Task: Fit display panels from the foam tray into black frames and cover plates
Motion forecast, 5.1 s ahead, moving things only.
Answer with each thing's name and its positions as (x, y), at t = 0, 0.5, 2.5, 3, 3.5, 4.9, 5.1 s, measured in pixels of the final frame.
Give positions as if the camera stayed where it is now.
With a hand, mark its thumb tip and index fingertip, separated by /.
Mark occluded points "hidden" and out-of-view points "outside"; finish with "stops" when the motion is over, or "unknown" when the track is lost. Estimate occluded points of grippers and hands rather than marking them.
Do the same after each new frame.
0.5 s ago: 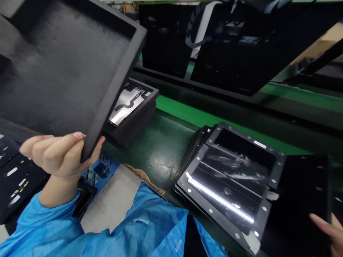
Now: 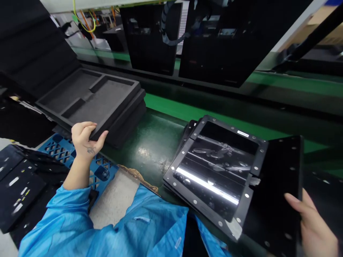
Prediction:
dark gray foam tray: (90, 98) (107, 102) stops
glossy black display panel: (215, 170) (215, 170) (102, 100) (105, 101) (111, 102) stops
black cover plate with white sticker scraps: (276, 193) (276, 187) (265, 185) (269, 186) (263, 185) (252, 180) (226, 166)
black slotted frame with taped corner: (214, 173) (214, 173) (214, 173) (214, 173) (214, 173) (214, 173) (191, 147)
left hand: (108, 132)/(100, 130) (168, 148)/(169, 139) (96, 87)/(94, 94) unknown
right hand: (280, 188)/(280, 191) (272, 178)/(271, 163) (271, 176)/(268, 163) (277, 174)/(269, 159) (276, 173)/(269, 158) (282, 197)/(283, 182) (243, 180)/(256, 167)

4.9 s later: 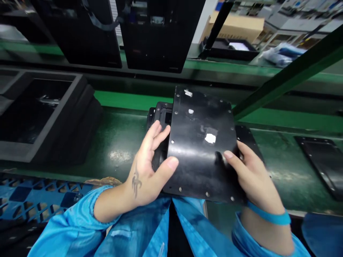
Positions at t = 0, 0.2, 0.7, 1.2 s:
black cover plate with white sticker scraps: (204, 144) (185, 140) (200, 149) (259, 154)
black slotted frame with taped corner: (163, 125) (153, 134) hidden hidden
left hand: (178, 157)/(163, 119) (164, 154)/(153, 123) (176, 168)/(174, 147) (178, 159)/(175, 141)
right hand: (222, 148)/(221, 138) (199, 147)/(205, 134) (225, 150)/(224, 137) (286, 156)/(288, 152)

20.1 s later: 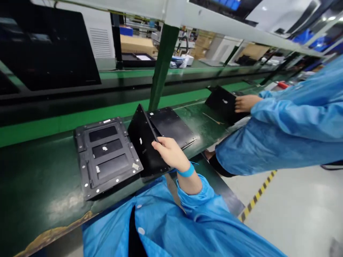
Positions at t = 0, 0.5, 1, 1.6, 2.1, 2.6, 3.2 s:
thin metal pry tool with black handle: hidden hidden (206, 153) (133, 145) (166, 146) (188, 129) (155, 144)
black cover plate with central white mark: (146, 143) (152, 139) (170, 121) (101, 157) (140, 145) (172, 128) (174, 123)
right hand: (151, 142)/(162, 150) (158, 140)/(169, 147) (191, 148)/(192, 142) (121, 156)/(125, 145) (157, 146)/(158, 138) (181, 135)/(179, 133) (160, 143)/(154, 145)

